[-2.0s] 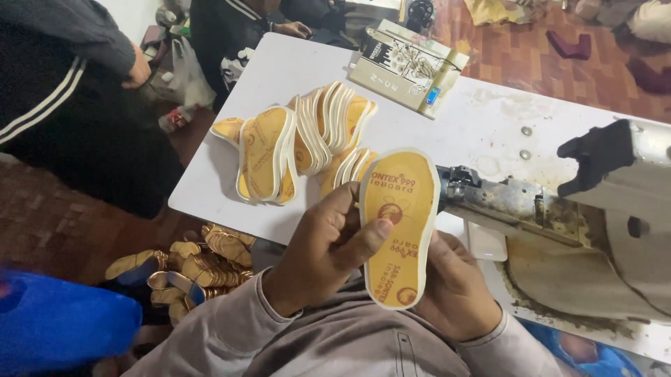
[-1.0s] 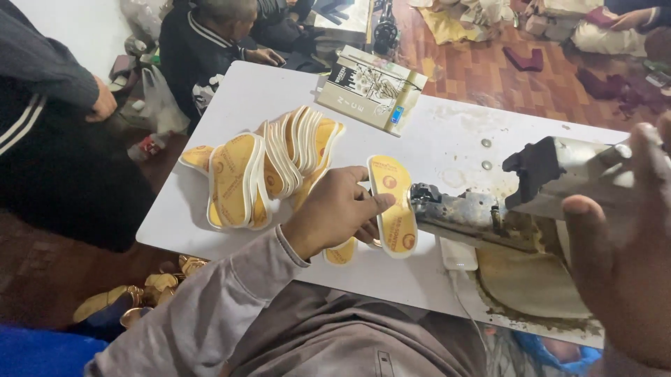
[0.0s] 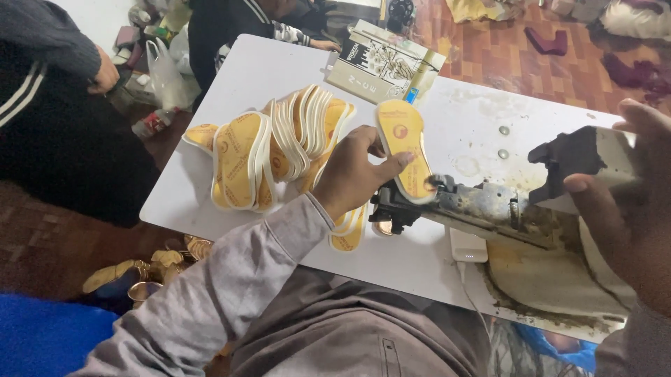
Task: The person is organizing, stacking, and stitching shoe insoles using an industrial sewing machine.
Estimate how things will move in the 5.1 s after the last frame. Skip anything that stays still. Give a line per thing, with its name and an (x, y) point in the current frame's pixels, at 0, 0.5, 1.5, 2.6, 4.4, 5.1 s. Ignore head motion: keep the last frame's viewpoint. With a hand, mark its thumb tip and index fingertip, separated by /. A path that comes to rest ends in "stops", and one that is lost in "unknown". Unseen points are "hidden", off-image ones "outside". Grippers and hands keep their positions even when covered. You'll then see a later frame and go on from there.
yellow printed shoe insole: (406, 152) (381, 166) (397, 219) (382, 171) (422, 199) (381, 143)
left hand: (409, 156)/(385, 157) (394, 178)/(356, 153) (424, 203)/(392, 187) (394, 169)/(379, 186) (417, 183)/(399, 168) (369, 130)/(371, 138)
right hand: (577, 177)/(623, 108) (571, 178)/(600, 133) (573, 176)/(616, 107) (564, 176)/(603, 126) unknown

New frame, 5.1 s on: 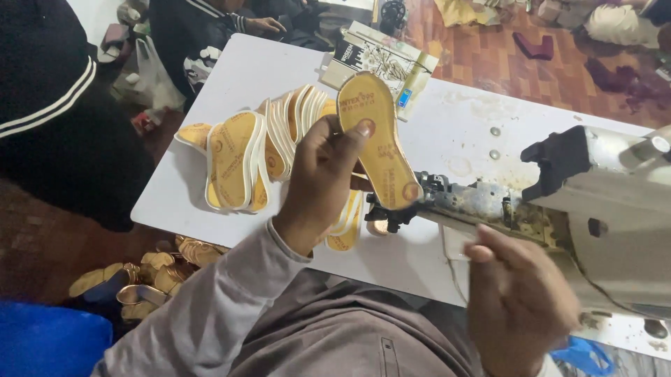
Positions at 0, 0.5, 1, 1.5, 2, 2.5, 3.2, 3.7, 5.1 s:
yellow printed shoe insole: (377, 140) (456, 236) (615, 341) outside outside outside outside outside (592, 375)
left hand: (366, 128)/(368, 136) (494, 266)/(495, 265) outside/(669, 359) outside outside outside (593, 371)/(599, 365) outside/(619, 357) (595, 370)/(586, 370)
right hand: (490, 244)/(487, 234) (510, 312)/(501, 293) outside outside outside outside outside outside outside/(664, 366)

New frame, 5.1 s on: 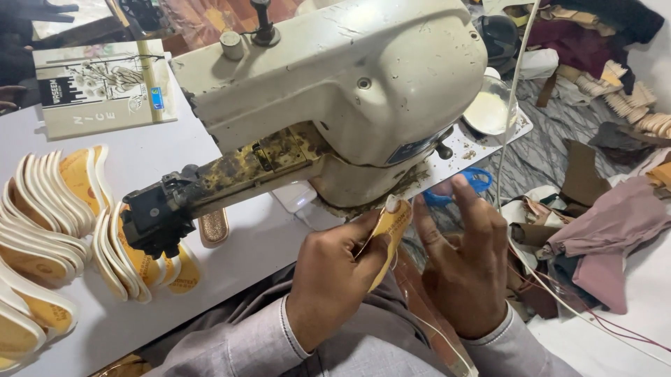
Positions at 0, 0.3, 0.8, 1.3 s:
yellow printed shoe insole: (388, 241) (380, 234) (376, 258) (378, 247)
left hand: (384, 237)/(386, 238) (382, 240)/(383, 219) (385, 236)/(393, 219) (381, 238)/(381, 207)
right hand: (435, 233)/(411, 200) (416, 220)/(400, 191) (412, 217)/(415, 218) (454, 231)/(426, 208)

